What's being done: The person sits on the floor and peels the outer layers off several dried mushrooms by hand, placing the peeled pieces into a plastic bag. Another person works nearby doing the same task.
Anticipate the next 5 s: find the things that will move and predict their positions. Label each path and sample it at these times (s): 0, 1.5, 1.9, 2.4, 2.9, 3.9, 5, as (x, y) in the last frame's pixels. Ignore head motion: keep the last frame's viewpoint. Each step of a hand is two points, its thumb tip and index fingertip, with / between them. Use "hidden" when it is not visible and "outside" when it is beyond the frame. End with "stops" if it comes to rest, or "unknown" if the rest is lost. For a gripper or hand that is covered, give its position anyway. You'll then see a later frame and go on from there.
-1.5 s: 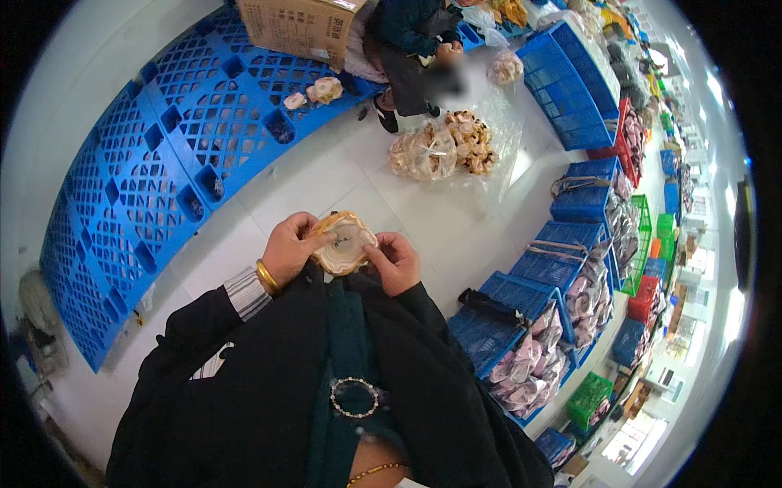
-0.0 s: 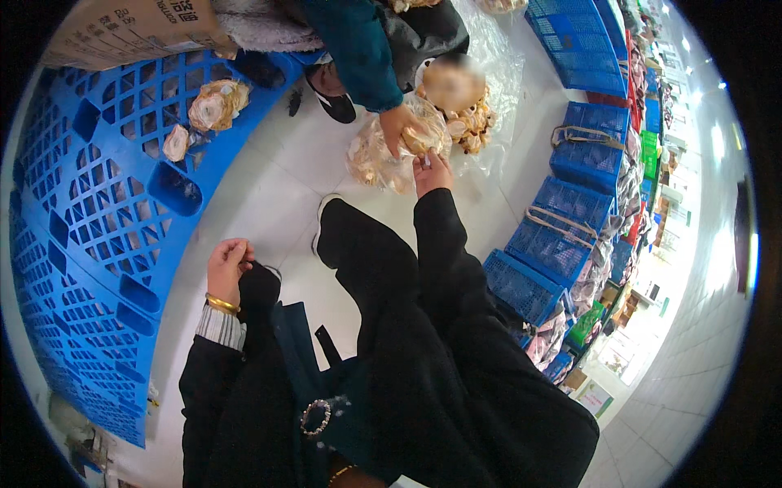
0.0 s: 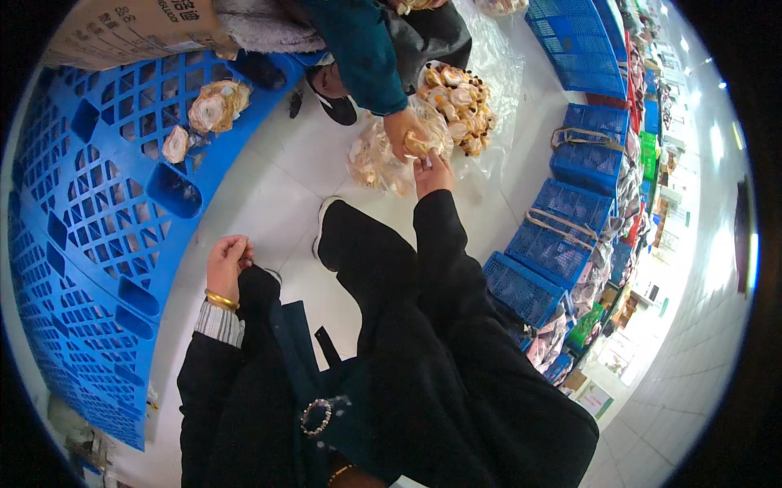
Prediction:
round tan and cream fuzzy piece with white tag: (221, 104) (205, 106) (188, 171) (195, 178) (197, 184) (191, 178) (165, 178)
left hand: (240, 240)/(244, 240) (190, 171)/(180, 169) (180, 185)/(166, 169) (181, 198)/(170, 182) (169, 192)/(173, 176) (162, 191)/(167, 175) (144, 202)/(142, 189)
right hand: (433, 150)/(436, 150) (213, 103)/(213, 93) (191, 183)/(178, 142) (197, 156)/(192, 149) (190, 163)/(187, 159) (192, 159)/(187, 159) (186, 176)/(189, 173)

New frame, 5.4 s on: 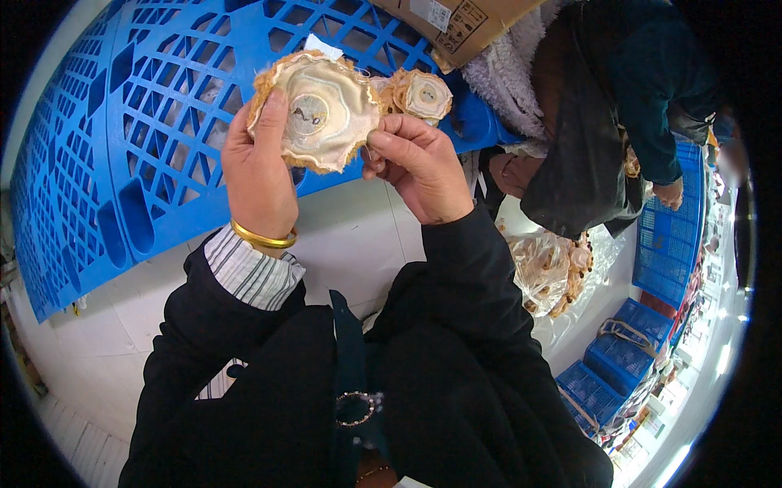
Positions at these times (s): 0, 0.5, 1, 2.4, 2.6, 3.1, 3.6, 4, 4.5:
round tan and cream fuzzy piece with white tag: (315, 112) (316, 114) (316, 120) (345, 117) (355, 111) (377, 121) (373, 130) (365, 133) (372, 132)
left hand: (274, 101)/(284, 85) (266, 99)/(284, 87) (272, 105)/(287, 92) (297, 123)/(300, 83) (315, 124)/(315, 88) (357, 140)/(345, 118) (358, 140)/(359, 135) (349, 129)/(351, 120) (343, 119)/(345, 115)
right hand: (378, 138)/(368, 131) (383, 137)/(373, 132) (380, 128)/(369, 134) (394, 134)/(394, 134) (397, 133)/(404, 122) (404, 129)/(417, 104) (406, 121)/(411, 102) (382, 141)/(383, 134) (401, 120)/(390, 120)

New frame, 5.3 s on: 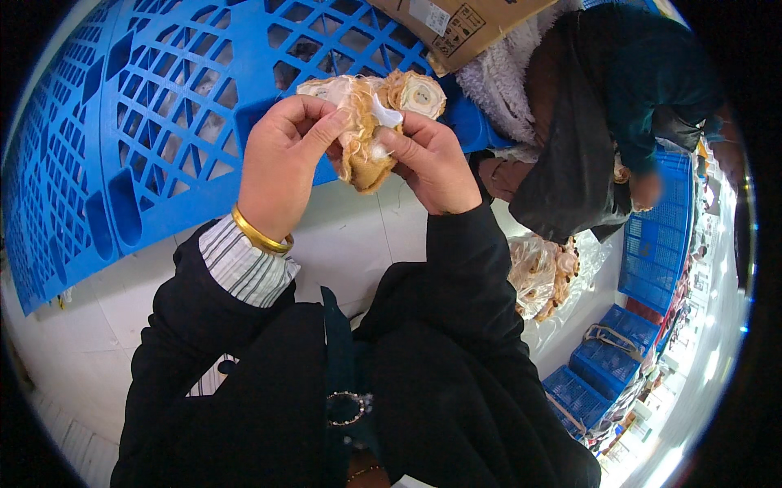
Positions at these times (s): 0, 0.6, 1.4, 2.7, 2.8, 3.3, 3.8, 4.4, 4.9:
round tan and cream fuzzy piece with white tag: (365, 137) (370, 137) (362, 124) (360, 145) (363, 146) (361, 144) (360, 141) (352, 151) (360, 144)
left hand: (342, 114)/(341, 117) (356, 128)/(355, 133) (368, 139)/(353, 137) (352, 122)/(346, 130) (355, 128)/(347, 133) (342, 118)/(344, 119) (355, 126)/(347, 124) (342, 120)/(339, 119) (351, 133)/(349, 128)

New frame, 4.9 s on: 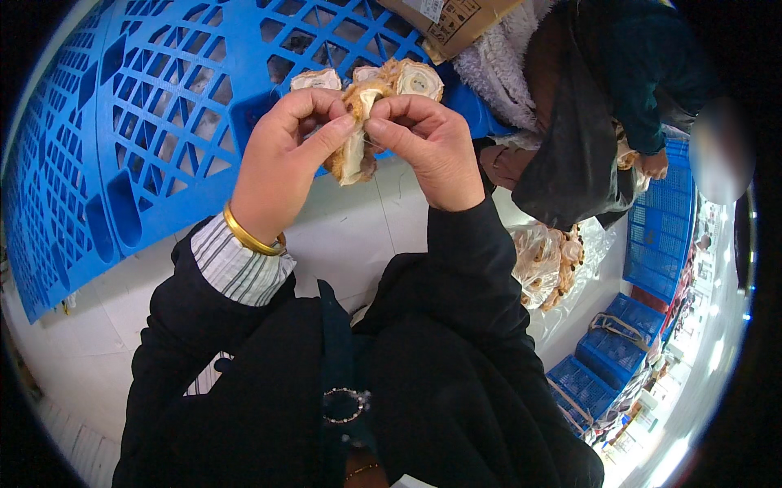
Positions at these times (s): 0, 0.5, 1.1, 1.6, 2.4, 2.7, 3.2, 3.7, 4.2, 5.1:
round tan and cream fuzzy piece with white tag: (354, 132) (351, 135) (351, 132) (349, 123) (357, 121) (355, 119) (358, 126) (362, 127) (368, 134) (473, 135)
left hand: (345, 121)/(343, 117) (340, 119)/(344, 113) (353, 121)/(335, 101) (346, 128)/(339, 121) (340, 115)/(345, 115) (336, 119)/(342, 106) (347, 133)/(338, 125) (341, 127)/(344, 123) (347, 123)/(350, 128) (451, 129)/(463, 124)
right hand: (373, 128)/(369, 116) (369, 133)/(368, 126) (380, 123)/(371, 117) (369, 123)/(369, 117) (367, 119)/(360, 115) (385, 112)/(372, 112) (375, 118)/(374, 112) (384, 112)/(381, 108) (374, 130)/(378, 112) (481, 133)/(483, 132)

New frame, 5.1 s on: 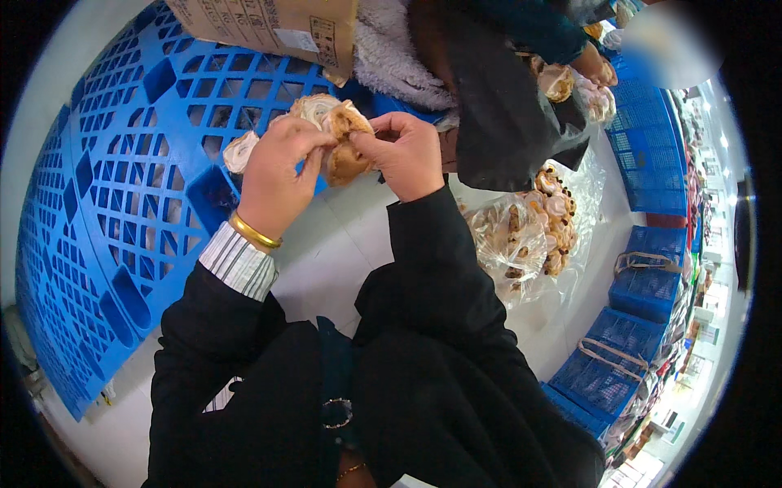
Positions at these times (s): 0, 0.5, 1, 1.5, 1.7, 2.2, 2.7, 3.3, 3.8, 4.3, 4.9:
round tan and cream fuzzy piece with white tag: (347, 144) (382, 127) (408, 115) (428, 103) (435, 99) (433, 68) (406, 90) (422, 115) (468, 124) (432, 122) (377, 110)
left hand: (320, 149)/(326, 141) (348, 135)/(368, 122) (410, 91)/(421, 91) (414, 94)/(426, 91) (424, 89)/(435, 84) (408, 60)/(421, 56) (383, 80)/(396, 80) (405, 105)/(413, 100) (446, 111)/(460, 111) (432, 119)/(442, 117) (366, 103)/(379, 97)
right hand: (356, 138)/(364, 135) (393, 119)/(396, 118) (414, 106)/(409, 109) (437, 96)/(428, 100) (445, 94)/(438, 98) (586, 72)/(584, 85) (550, 86)/(541, 99) (563, 112)/(558, 102) (563, 155)/(559, 142) (434, 137)/(440, 122) (403, 98)/(390, 105)

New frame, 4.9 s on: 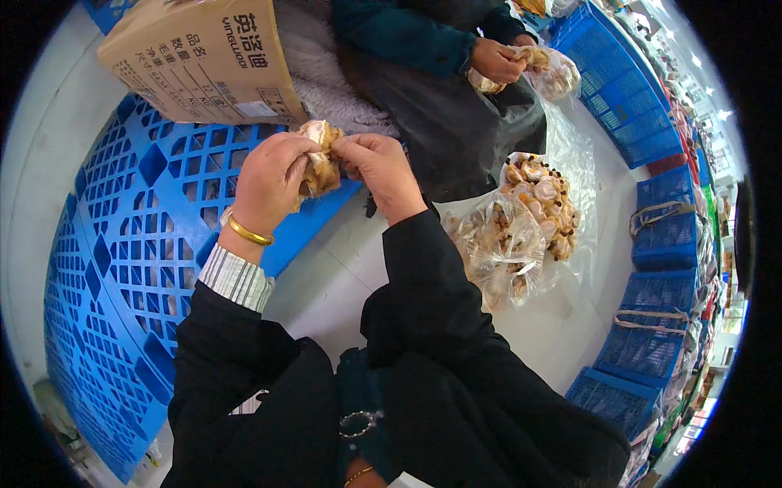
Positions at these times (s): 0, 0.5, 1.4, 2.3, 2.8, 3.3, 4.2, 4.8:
round tan and cream fuzzy piece with white tag: (318, 159) (338, 140) (385, 122) (328, 165) (356, 156) (356, 163) (339, 185) (346, 183)
round tan and cream fuzzy piece with white tag: (282, 192) (282, 192) (282, 192) (282, 192) (282, 192) (281, 187) (250, 175) (250, 179)
left hand: (305, 155)/(313, 148) (326, 144)/(332, 134) (368, 112)/(379, 109) (322, 155)/(328, 149) (280, 177)/(278, 170) (285, 170)/(271, 168) (235, 176)/(249, 168) (235, 166)/(236, 159)
right hand: (337, 141)/(331, 150) (346, 137)/(343, 146) (399, 116)/(393, 123) (347, 148)/(348, 150) (367, 143)/(366, 150) (372, 151)/(374, 160) (351, 187)/(355, 200) (368, 156)/(371, 156)

